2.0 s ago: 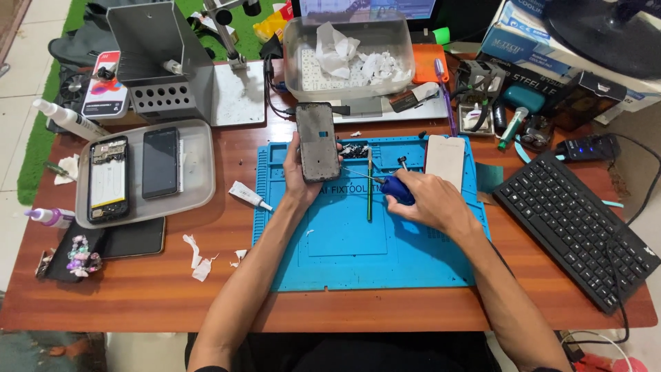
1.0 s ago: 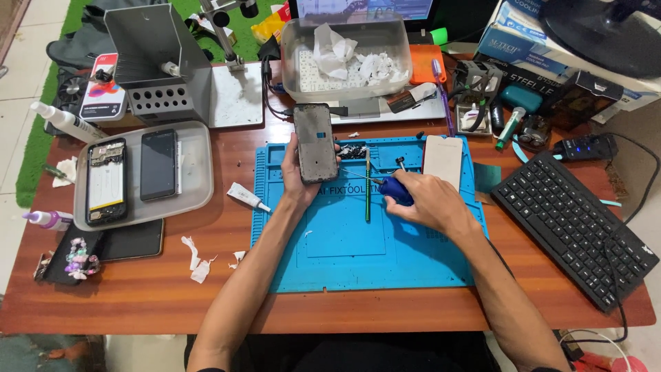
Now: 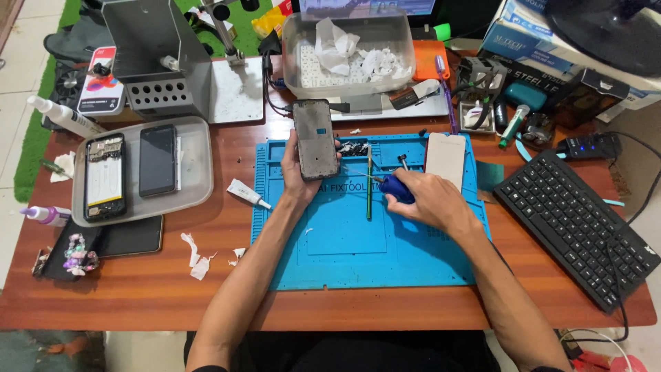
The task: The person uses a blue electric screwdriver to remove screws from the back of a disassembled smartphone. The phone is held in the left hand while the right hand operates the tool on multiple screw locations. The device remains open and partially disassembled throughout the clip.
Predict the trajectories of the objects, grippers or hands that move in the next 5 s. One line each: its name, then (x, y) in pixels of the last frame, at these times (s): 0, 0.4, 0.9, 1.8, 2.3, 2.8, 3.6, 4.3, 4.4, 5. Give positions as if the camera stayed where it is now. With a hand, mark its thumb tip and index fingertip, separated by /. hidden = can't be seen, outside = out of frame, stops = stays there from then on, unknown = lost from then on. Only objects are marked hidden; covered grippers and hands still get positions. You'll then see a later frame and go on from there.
gray smartphone frame with black edges: (316, 139) (316, 139) (318, 140) (331, 145) (328, 144) (322, 140) (323, 142) (322, 146) (323, 147) (347, 178)
blue corded electric screwdriver: (401, 190) (400, 190) (398, 192) (399, 202) (392, 206) (399, 187) (400, 188) (407, 180) (408, 178) (419, 188)
left hand: (293, 131)/(325, 126) (293, 130)/(327, 127) (293, 129)/(328, 127) (311, 130)/(340, 139) (308, 129)/(336, 138) (295, 129)/(331, 129) (303, 128)/(329, 127) (299, 129)/(337, 138) (303, 132)/(338, 142) (338, 151)/(368, 175)
right hand: (385, 198)/(394, 181) (384, 199)/(392, 183) (381, 202)/(390, 187) (383, 215)/(392, 201) (372, 218)/(381, 204) (383, 196)/(393, 178) (383, 195)/(394, 176) (394, 185)/(406, 168) (394, 183)/(406, 170) (406, 175)/(397, 169)

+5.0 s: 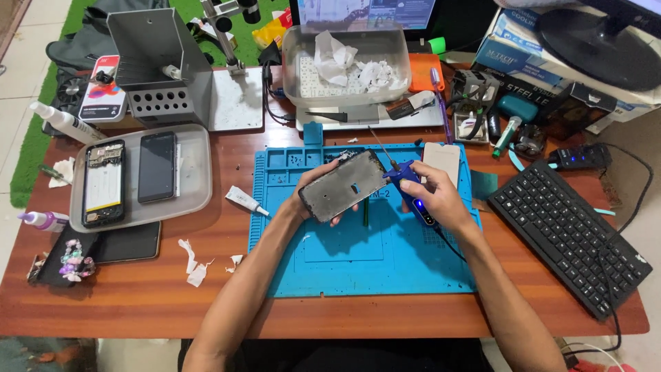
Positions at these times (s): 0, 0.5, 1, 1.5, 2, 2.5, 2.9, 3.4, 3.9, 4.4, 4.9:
gray smartphone frame with black edges: (344, 186) (347, 191) (359, 176) (353, 170) (345, 157) (306, 136) (308, 135) (310, 136) (311, 135) (311, 136) (321, 140)
blue corded electric screwdriver: (414, 196) (415, 193) (422, 190) (417, 193) (400, 204) (399, 192) (402, 188) (400, 191) (396, 196) (393, 199) (406, 183)
left hand: (335, 159)/(364, 183) (337, 163)/(364, 199) (293, 144)/(368, 167) (315, 175)/(356, 159) (360, 182)/(371, 168) (328, 151)/(332, 143) (329, 151)/(330, 139) (330, 152)/(326, 137) (331, 152)/(325, 136) (331, 152)/(329, 138) (330, 159)/(338, 147)
right hand: (402, 183)/(392, 177) (403, 178)/(396, 179) (410, 171)/(403, 174) (402, 173)/(396, 177) (383, 193)/(377, 192) (382, 195)/(391, 181) (385, 192)/(396, 177) (383, 193)/(394, 182) (379, 202)/(392, 191) (374, 204)/(386, 193) (391, 185)/(404, 172)

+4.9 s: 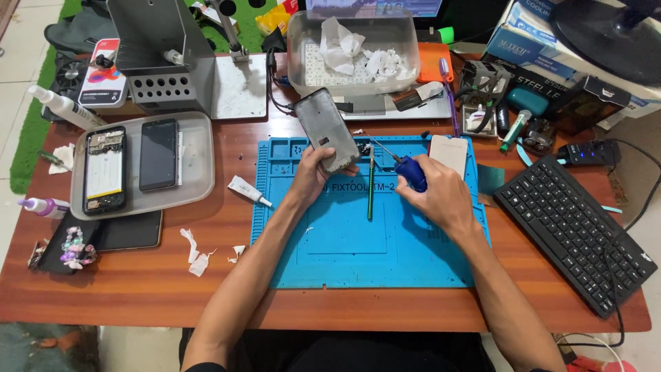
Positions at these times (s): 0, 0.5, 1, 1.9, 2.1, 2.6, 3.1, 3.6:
gray smartphone frame with black edges: (326, 130) (336, 138) (340, 145) (344, 150) (345, 150) (343, 150) (342, 148) (339, 145)
blue corded electric screwdriver: (413, 176) (411, 179) (411, 181) (411, 185) (410, 186) (409, 189) (407, 193) (402, 195)
left hand: (336, 150)/(344, 138) (334, 150)/(344, 132) (325, 135)/(352, 154) (332, 138)/(354, 166) (332, 137)/(356, 165) (331, 138)/(354, 165) (329, 136)/(351, 168) (324, 138)/(349, 141)
right hand: (397, 178)/(411, 165) (395, 182)/(408, 169) (396, 185)/(407, 174) (396, 188)/(410, 180) (395, 192)/(408, 184) (394, 198)/(406, 186) (392, 203)/(403, 188) (389, 206)/(400, 194)

